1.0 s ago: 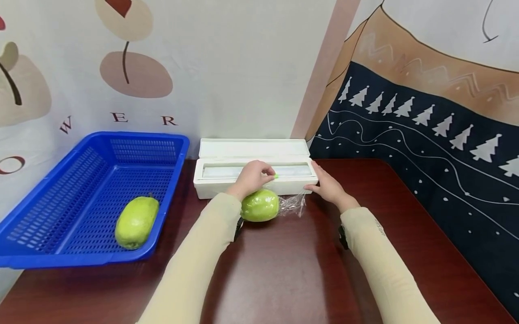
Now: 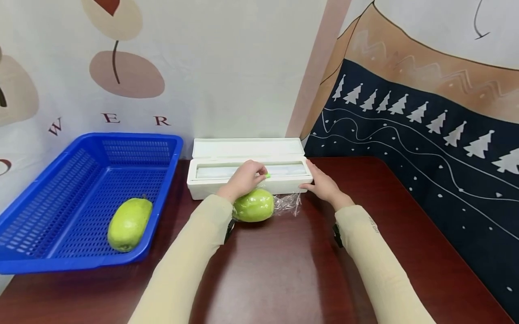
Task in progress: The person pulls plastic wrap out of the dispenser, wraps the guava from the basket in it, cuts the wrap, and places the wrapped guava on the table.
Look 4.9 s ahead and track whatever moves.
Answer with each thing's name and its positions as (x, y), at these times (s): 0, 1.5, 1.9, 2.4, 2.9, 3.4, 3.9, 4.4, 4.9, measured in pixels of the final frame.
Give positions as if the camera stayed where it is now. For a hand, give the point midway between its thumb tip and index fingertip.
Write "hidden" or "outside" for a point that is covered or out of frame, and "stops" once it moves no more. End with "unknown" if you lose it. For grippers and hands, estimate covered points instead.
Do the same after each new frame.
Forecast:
small green slide cutter: (268, 176) (265, 177) (265, 177) (243, 176) (220, 177) (215, 176) (209, 176) stops
left hand: (259, 177) (258, 178) (258, 178) (235, 177) (211, 178) (205, 177) (199, 176) stops

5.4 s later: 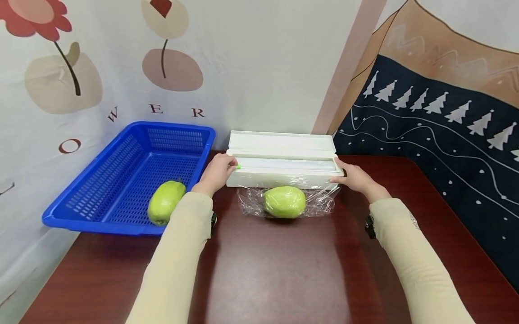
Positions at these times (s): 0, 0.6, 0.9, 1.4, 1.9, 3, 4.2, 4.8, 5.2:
green guava: (285, 202) (285, 202) (285, 202) (285, 202) (291, 202) (292, 208) (290, 213) (288, 216) (288, 218)
clear plastic wrap sheet: (286, 200) (286, 200) (286, 200) (286, 200) (309, 205) (288, 210) (278, 215) (274, 216) (275, 218)
left hand: (228, 167) (227, 167) (226, 167) (222, 165) (276, 189) (279, 202) (254, 208) (243, 200) (264, 198)
right hand: (326, 168) (327, 169) (327, 169) (329, 170) (340, 155) (291, 208) (292, 213) (292, 215) (292, 217)

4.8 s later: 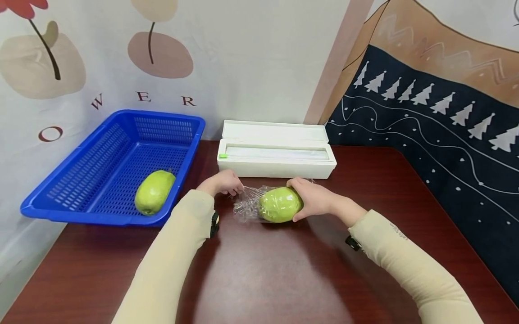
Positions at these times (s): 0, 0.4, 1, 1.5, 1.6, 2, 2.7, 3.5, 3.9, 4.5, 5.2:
green guava: (281, 204) (281, 208) (280, 207) (277, 202) (277, 202) (275, 201) (277, 200) (276, 196) stops
clear plastic wrap sheet: (267, 204) (268, 208) (267, 206) (268, 201) (268, 201) (268, 202) (276, 201) (276, 198) stops
left hand: (235, 191) (256, 188) (254, 185) (261, 185) (261, 185) (266, 183) (266, 185) (263, 193) (261, 194) (260, 191) (264, 193)
right hand: (283, 204) (284, 207) (283, 205) (280, 201) (280, 201) (277, 200) (276, 197) (274, 191) (276, 197) (277, 195) (283, 190)

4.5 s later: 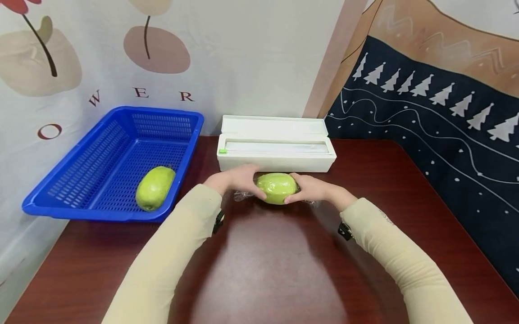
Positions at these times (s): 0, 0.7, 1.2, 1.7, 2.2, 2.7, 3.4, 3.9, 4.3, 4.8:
left hand: (260, 186) (264, 188) (267, 187) (265, 190) (267, 192) (266, 192) (239, 189) (252, 180) (258, 165) (264, 189)

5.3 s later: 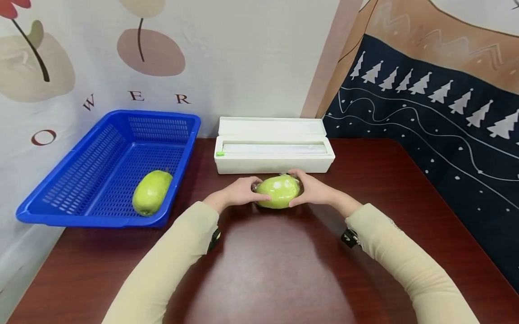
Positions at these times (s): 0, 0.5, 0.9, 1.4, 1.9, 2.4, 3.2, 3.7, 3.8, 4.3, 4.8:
green guava: (277, 192) (277, 191) (277, 194) (278, 193) (278, 190) (278, 191) (307, 172) (346, 146) (350, 145) (361, 153) (356, 165)
clear plastic wrap sheet: (277, 192) (275, 193) (275, 195) (277, 193) (277, 190) (277, 190) (307, 171) (346, 146) (349, 144) (360, 153) (355, 165)
left hand: (260, 192) (257, 186) (254, 184) (248, 178) (256, 192) (261, 188) (292, 170) (329, 144) (334, 143) (344, 156) (344, 168)
right hand: (279, 189) (280, 187) (283, 187) (283, 192) (282, 189) (280, 188) (309, 169) (348, 143) (353, 141) (364, 151) (359, 162)

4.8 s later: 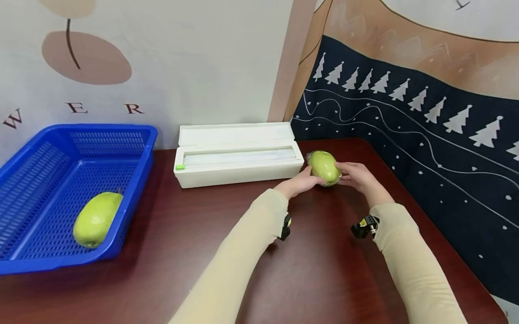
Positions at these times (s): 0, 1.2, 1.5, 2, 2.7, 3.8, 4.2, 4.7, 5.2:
green guava: (324, 168) (311, 173) stops
clear plastic wrap sheet: (324, 168) (309, 173) stops
clear plastic wrap on roll: (239, 158) (239, 158) (239, 158) (239, 159) (240, 159) (237, 157) (237, 157) (238, 155) (236, 148)
left hand: (314, 172) (221, 159) (201, 161) (191, 165) (192, 163) (179, 156) (182, 154) (182, 148) (177, 135)
right hand: (328, 164) (287, 148) (278, 148) (277, 153) (279, 150) (279, 149) (277, 149) (279, 144) (284, 134)

